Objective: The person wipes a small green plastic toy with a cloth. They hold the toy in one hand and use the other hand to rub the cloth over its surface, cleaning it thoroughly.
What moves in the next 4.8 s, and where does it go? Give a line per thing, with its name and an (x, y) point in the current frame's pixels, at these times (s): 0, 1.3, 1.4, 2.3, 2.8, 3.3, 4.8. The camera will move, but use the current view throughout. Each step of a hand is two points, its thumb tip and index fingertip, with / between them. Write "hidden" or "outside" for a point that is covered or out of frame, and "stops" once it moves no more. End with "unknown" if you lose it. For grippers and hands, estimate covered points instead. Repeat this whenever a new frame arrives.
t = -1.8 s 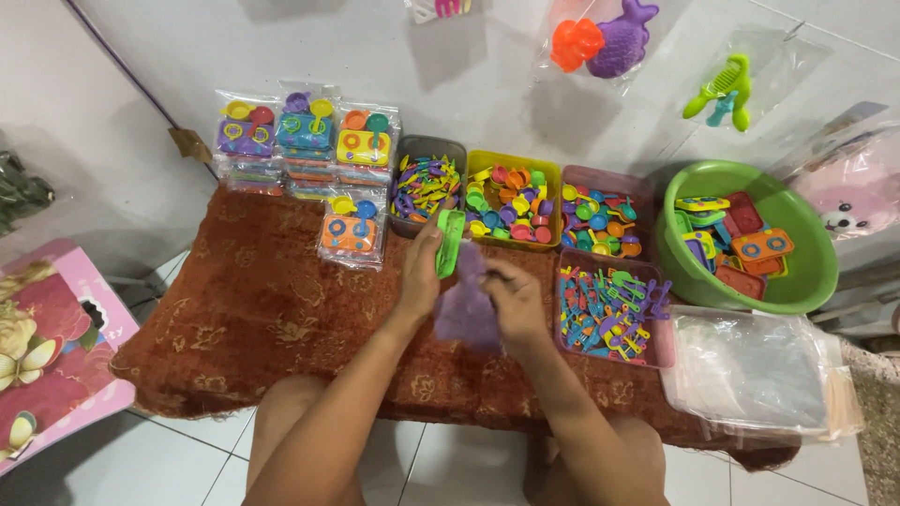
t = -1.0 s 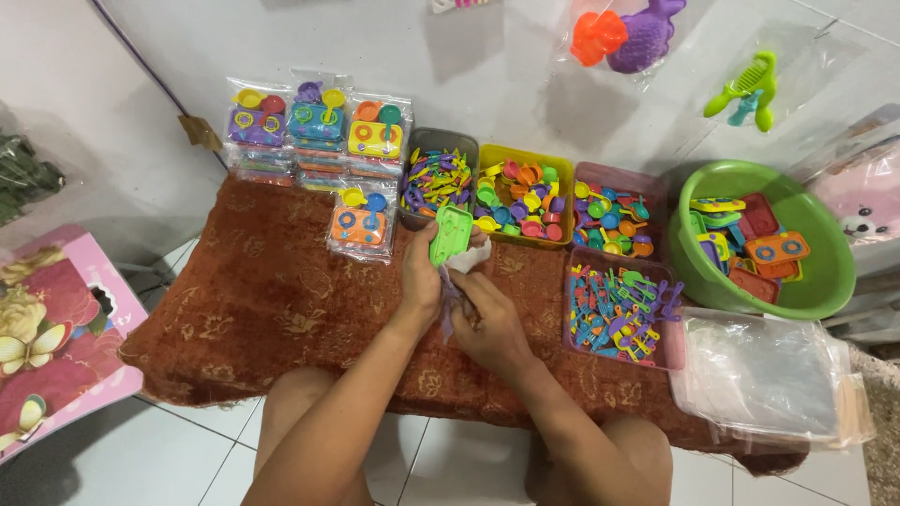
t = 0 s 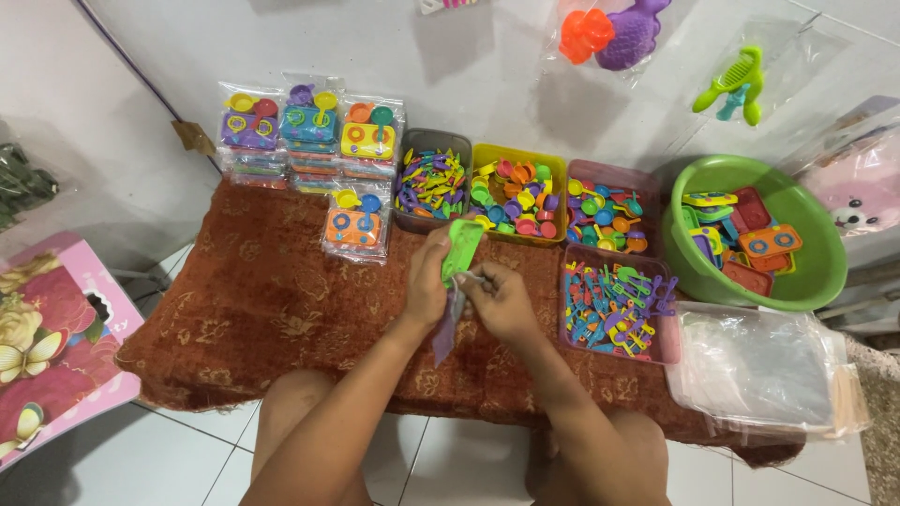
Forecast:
small green plastic toy stove: (461, 250) (477, 266) (478, 264) (492, 255) (495, 253) (502, 250) (483, 265)
thin grey-purple cloth: (451, 318) (489, 298) (487, 302) (491, 295) (492, 298) (492, 316) (491, 311)
left hand: (451, 244)/(476, 225) (469, 250)/(493, 247) (464, 251)/(488, 243) (439, 245)/(444, 216) (434, 251)/(431, 227) (494, 283)/(491, 213) (475, 247)/(492, 238)
right hand: (459, 280)/(460, 281) (487, 266)/(492, 256) (483, 281)/(484, 268) (509, 259)/(507, 255) (508, 256)/(510, 253) (506, 260)/(506, 260) (491, 275)/(494, 258)

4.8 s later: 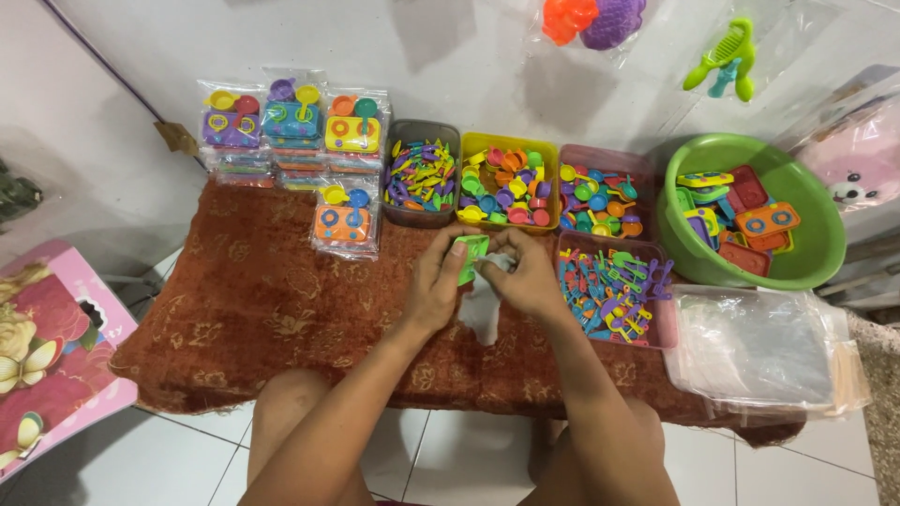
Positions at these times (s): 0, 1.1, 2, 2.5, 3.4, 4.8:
small green plastic toy stove: (470, 257) (490, 237) (488, 239) (487, 253) (479, 244) (466, 255)
thin grey-purple cloth: (482, 304) (484, 310) (493, 289) (495, 288) (477, 302) (484, 271)
left hand: (461, 240)/(479, 230) (480, 257)/(492, 217) (483, 252)/(491, 228) (486, 251)/(497, 240) (471, 258)/(489, 224) (450, 232)/(476, 254)
right hand: (480, 267)/(483, 249) (488, 259)/(488, 263) (491, 253)/(490, 242) (501, 249)/(502, 240) (493, 252)/(485, 261) (491, 245)/(489, 241)

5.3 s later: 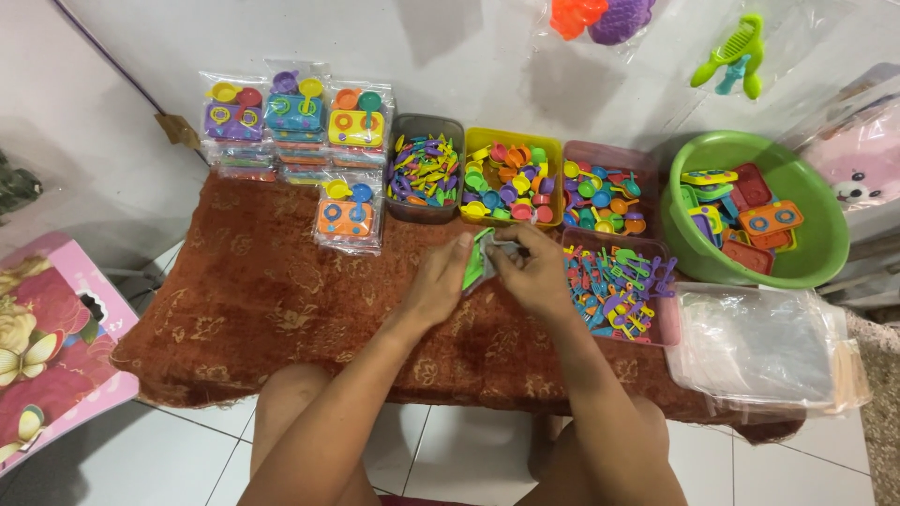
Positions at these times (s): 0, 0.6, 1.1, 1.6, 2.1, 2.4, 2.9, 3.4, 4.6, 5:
small green plastic toy stove: (475, 259) (467, 251) (471, 250) (474, 256) (480, 242) (480, 236) (472, 244) (472, 235) (478, 237) (465, 241)
thin grey-purple cloth: (485, 266) (490, 256) (469, 290) (489, 293) (485, 303) (485, 304) (491, 298) (478, 311) (486, 320) (488, 301)
left hand: (465, 237)/(479, 275) (450, 226)/(478, 263) (458, 241)/(482, 269) (460, 242)/(490, 263) (457, 231)/(495, 234) (455, 235)/(486, 221) (447, 232)/(485, 216) (447, 244)/(469, 211) (457, 250)/(480, 212) (436, 232)/(473, 214)
right hand: (489, 251)/(492, 239) (495, 238)/(494, 229) (474, 258)/(477, 247) (481, 245)/(487, 236) (468, 266)/(472, 255) (472, 258)/(475, 249) (479, 256)/(486, 242) (465, 262)/(471, 251) (468, 264)/(473, 255) (476, 259)/(479, 247)

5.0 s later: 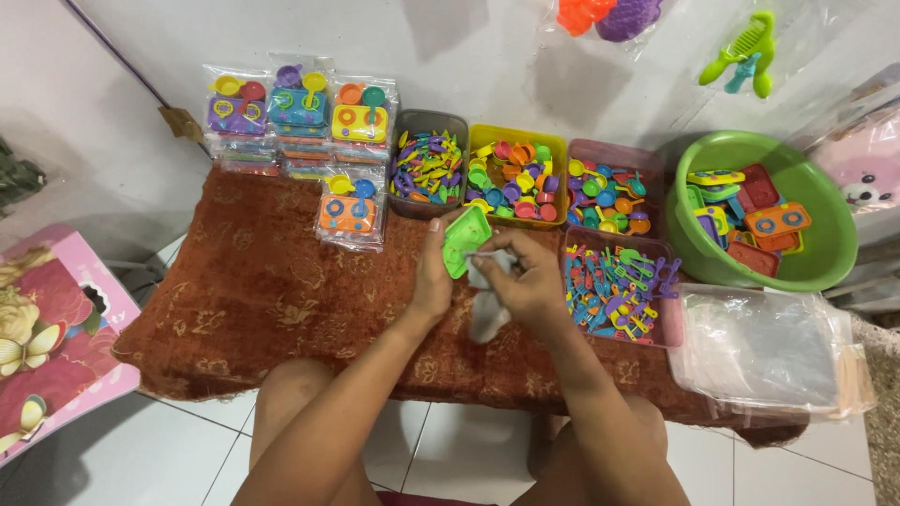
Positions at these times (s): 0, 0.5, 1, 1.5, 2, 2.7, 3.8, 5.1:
small green plastic toy stove: (465, 240) (472, 248) (473, 246) (476, 250) (477, 251) (481, 257) (486, 260) (474, 256)
thin grey-purple cloth: (488, 301) (494, 311) (494, 313) (490, 319) (498, 306) (504, 304) (514, 302) (511, 298)
left hand: (436, 230)/(474, 212) (450, 239)/(482, 216) (444, 245)/(473, 212) (453, 252)/(479, 211) (454, 248)/(483, 216) (468, 243)/(499, 230) (470, 252)/(495, 232) (461, 222)/(485, 237)
right hand: (476, 258)/(479, 247) (474, 271)/(468, 259) (479, 259)/(482, 246) (482, 255)/(486, 246) (485, 256)/(485, 244) (491, 260)/(491, 246) (502, 249)/(502, 239) (490, 272)/(485, 262)

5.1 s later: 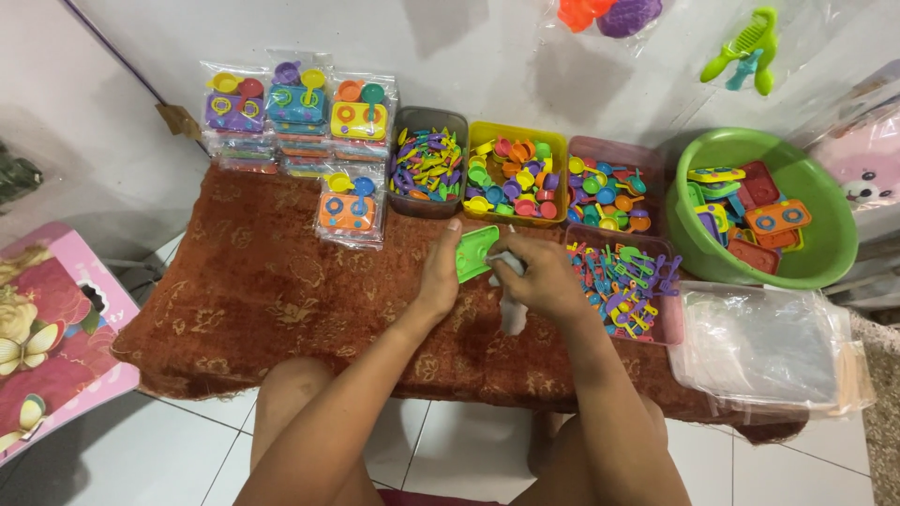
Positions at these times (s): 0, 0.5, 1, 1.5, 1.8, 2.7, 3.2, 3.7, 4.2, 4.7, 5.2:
small green plastic toy stove: (475, 253) (481, 248) (489, 242) (492, 241) (493, 257) (480, 256) (485, 251) (509, 229) (485, 238) (462, 232) (475, 244)
thin grey-purple cloth: (512, 295) (503, 296) (506, 301) (509, 287) (509, 292) (484, 347) (501, 298) (510, 283) (486, 317) (497, 266) (484, 277)
left hand: (462, 219)/(486, 234) (463, 232)/(488, 218) (486, 252)/(495, 222) (485, 247)/(497, 225) (487, 246)/(503, 230) (469, 280)/(491, 223) (466, 262)/(494, 222) (445, 227)/(430, 197) (483, 262)/(496, 212) (435, 216)/(469, 223) (451, 228)/(483, 251)
right hand: (491, 269)/(485, 259) (493, 249)/(494, 238) (497, 256)/(495, 246) (500, 247)/(501, 234) (507, 239)/(506, 233) (458, 290)/(456, 286) (491, 251)/(490, 245) (521, 235)/(518, 233) (480, 263)/(483, 270) (494, 259)/(490, 245) (482, 258)/(477, 249)

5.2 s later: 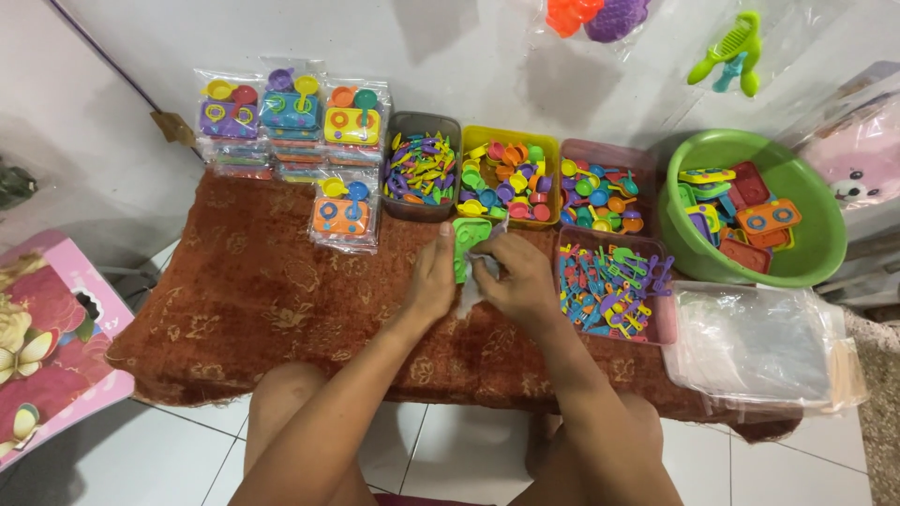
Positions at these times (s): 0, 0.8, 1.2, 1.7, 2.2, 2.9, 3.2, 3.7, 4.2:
thin grey-purple cloth: (477, 278) (493, 284) (484, 301) (485, 301) (493, 270) (491, 263) (491, 279) (493, 289) (515, 232)
left hand: (444, 231)/(476, 253) (472, 248)/(494, 244) (460, 243)/(484, 233) (445, 241)/(474, 225) (460, 244)/(488, 225) (466, 242)/(491, 232) (471, 245)/(488, 231) (473, 243)/(487, 228) (447, 230)/(463, 217)
right hand: (475, 259)/(470, 251) (496, 242)/(500, 233) (478, 262)/(480, 252) (475, 261)/(478, 251) (488, 253)/(488, 246) (483, 244)/(490, 237) (485, 254)/(492, 239) (489, 260)/(494, 248) (507, 232)/(509, 226)

